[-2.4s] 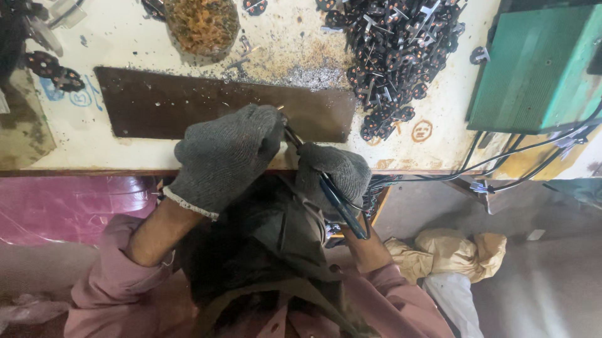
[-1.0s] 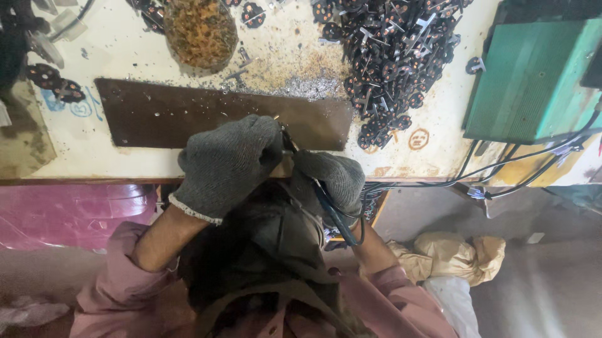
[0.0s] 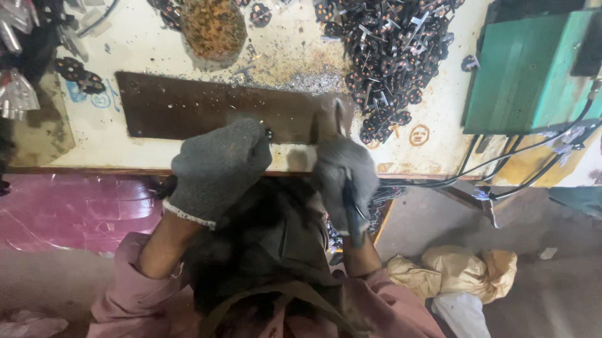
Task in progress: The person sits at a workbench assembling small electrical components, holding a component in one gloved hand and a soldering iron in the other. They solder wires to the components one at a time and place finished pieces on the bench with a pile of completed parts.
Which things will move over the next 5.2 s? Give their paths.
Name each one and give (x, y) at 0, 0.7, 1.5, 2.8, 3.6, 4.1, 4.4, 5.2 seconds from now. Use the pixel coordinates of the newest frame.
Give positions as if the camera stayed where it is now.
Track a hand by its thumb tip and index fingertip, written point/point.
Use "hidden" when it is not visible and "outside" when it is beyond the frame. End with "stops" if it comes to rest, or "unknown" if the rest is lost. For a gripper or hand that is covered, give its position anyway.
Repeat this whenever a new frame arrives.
soldering iron with blue handle: (348, 188) (318, 152) (326, 176) (315, 170) (308, 169) (310, 167) (322, 163) (310, 195)
round black connector with metal pin: (268, 134) (270, 135) (273, 136) (242, 133) (270, 134) stops
black cable with colored wires: hidden hidden (249, 164) (241, 152) (270, 143) (268, 142) hidden hidden
left hand: (255, 135)/(248, 149) (271, 146)/(261, 142) (262, 163)/(250, 142) (249, 168)/(245, 160) (259, 155)/(260, 145) (262, 144)/(256, 136) (258, 138)/(255, 138) (269, 147)/(260, 139)
right hand: (319, 163)/(323, 160) (292, 134)/(304, 102) (281, 169)/(287, 153) (281, 147)/(297, 138) (296, 153)/(292, 135) (281, 151)/(289, 128) (294, 153)/(298, 138) (294, 179)/(293, 167)

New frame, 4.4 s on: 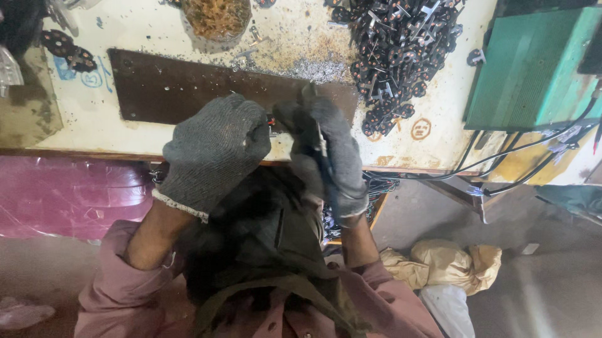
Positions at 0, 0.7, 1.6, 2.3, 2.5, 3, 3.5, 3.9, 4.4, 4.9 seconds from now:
soldering iron with blue handle: (323, 155) (309, 187) (317, 180) (318, 176) (313, 175) (360, 188) (340, 168) (327, 139) (351, 146) (339, 145)
round black connector with metal pin: (271, 122) (273, 120) (274, 121) (274, 124) (274, 124) (235, 108) (243, 105) (243, 105) (270, 114) (258, 137)
round black connector with metal pin: hidden hidden hidden hidden hidden hidden (302, 114) (302, 107) (302, 98) (300, 94)
left hand: (258, 127)/(256, 126) (269, 136)/(260, 128) (266, 138)/(264, 129) (270, 146)/(265, 132) (268, 147)/(265, 129) (228, 119)/(230, 122) (238, 118)/(238, 113) (239, 118)/(237, 113) (262, 127)/(260, 122) (229, 150)/(217, 124)
right hand: (294, 144)/(299, 128) (292, 170)/(293, 158) (298, 160)/(302, 154) (294, 159)/(302, 155) (293, 159)/(298, 151) (344, 177)/(342, 181) (317, 124)/(328, 114) (305, 114)/(313, 91) (327, 112)/(343, 93) (304, 109)/(320, 92)

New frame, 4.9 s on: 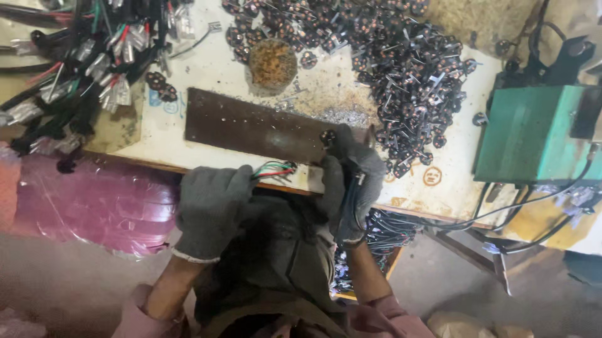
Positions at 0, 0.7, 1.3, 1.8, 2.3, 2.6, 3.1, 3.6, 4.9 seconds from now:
soldering iron with blue handle: (357, 183) (356, 177) (337, 202) (317, 208) (343, 201) (337, 205) (343, 212) (333, 216) (362, 185)
black cable with colored wires: hidden hidden (188, 223) (239, 207) (278, 194) (281, 199) (281, 201) (286, 202) (229, 122)
left hand: (264, 176)/(259, 154) (77, 50)/(54, 21) (267, 228)/(267, 219) (268, 238)/(274, 188) (272, 204)/(274, 194) (280, 207)/(279, 196) (276, 207)/(276, 195) (278, 213)/(279, 199) (255, 110)/(247, 115)
right hand: (330, 150)/(344, 137) (330, 155)/(337, 138) (303, 201)/(302, 185) (308, 204)/(302, 194) (334, 190)/(341, 181) (304, 200)/(310, 181) (299, 205)/(302, 193) (289, 208)/(300, 189) (330, 165)/(341, 151)

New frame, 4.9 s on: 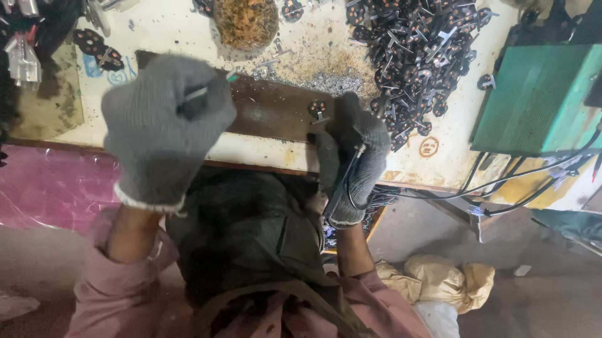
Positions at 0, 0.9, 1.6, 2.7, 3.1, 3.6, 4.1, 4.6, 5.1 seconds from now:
soldering iron with blue handle: (356, 160) (345, 167) (332, 190) (334, 188) (320, 194) (327, 189) (403, 193) (347, 164) (311, 143)
round black connector with metal pin: (317, 110) (292, 132) (291, 125) (292, 125) (293, 127) (292, 125) (281, 125) (289, 132) (288, 129)
black cable with colored wires: (196, 94) (260, 138) hidden hidden hidden hidden hidden hidden (277, 136)
left hand: (227, 76)/(217, 84) (275, 134)/(271, 128) (280, 149)/(277, 135) (284, 143)/(279, 135) (286, 142)/(284, 132) (284, 139)/(280, 135) (275, 135)/(274, 129) (278, 139)/(273, 141) (289, 136)/(277, 135)
right hand: (319, 136)/(332, 121) (318, 158)/(326, 141) (313, 186)/(319, 164) (312, 171)/(317, 158) (305, 175)/(313, 170) (304, 167)/(315, 159) (401, 200)/(371, 189) (334, 152)/(348, 137) (319, 110)/(326, 97)

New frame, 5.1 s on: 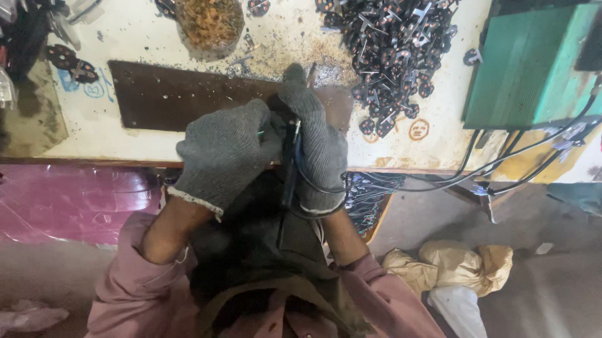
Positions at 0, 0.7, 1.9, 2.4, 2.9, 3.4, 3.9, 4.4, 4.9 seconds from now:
soldering iron with blue handle: (296, 136) (326, 170) (332, 162) (334, 161) (333, 165) (334, 165) (314, 160) stops
round black connector with metal pin: (270, 125) (269, 121) (268, 115) (268, 118) (266, 117) (155, 48) (272, 128) stops
black cable with colored wires: (261, 132) (261, 150) (262, 136) (267, 141) (263, 140) (170, 94) (270, 141) stops
left hand: (273, 131)/(261, 131) (264, 155)/(257, 137) (265, 150)/(265, 142) (270, 153)/(269, 142) (262, 142)/(259, 139) (210, 102)/(204, 102) (261, 145)/(261, 140) (258, 141)/(260, 130) (264, 137)/(262, 125)
right hand: (300, 102)/(307, 89) (278, 157)/(291, 134) (291, 155)/(311, 138) (295, 146)/(308, 128) (302, 154)/(315, 138) (295, 136)/(301, 128) (292, 145)/(291, 129) (304, 140)/(298, 124) (283, 148)/(297, 125)

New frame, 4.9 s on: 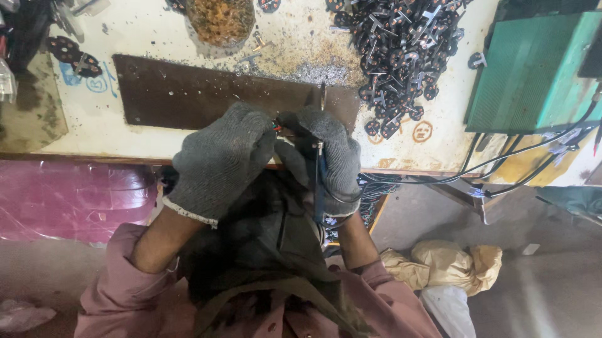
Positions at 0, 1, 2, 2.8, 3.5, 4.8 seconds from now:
soldering iron with blue handle: (320, 158) (321, 191) (329, 181) (365, 202) (345, 145) (323, 147)
round black connector with metal pin: (277, 126) (278, 126) (277, 128) (250, 127) (253, 126) (278, 139)
black cable with colored wires: (277, 137) (277, 137) hidden hidden hidden (250, 144)
left hand: (269, 136)/(268, 124) (274, 141)/(269, 134) (273, 149)/(268, 138) (249, 140)/(247, 139) (245, 134)/(245, 132) (259, 158)/(247, 137)
right hand: (287, 148)/(301, 125) (299, 170)/(300, 162) (299, 162)/(307, 166) (333, 176)/(346, 167) (323, 123)/(339, 105) (306, 131)/(308, 108)

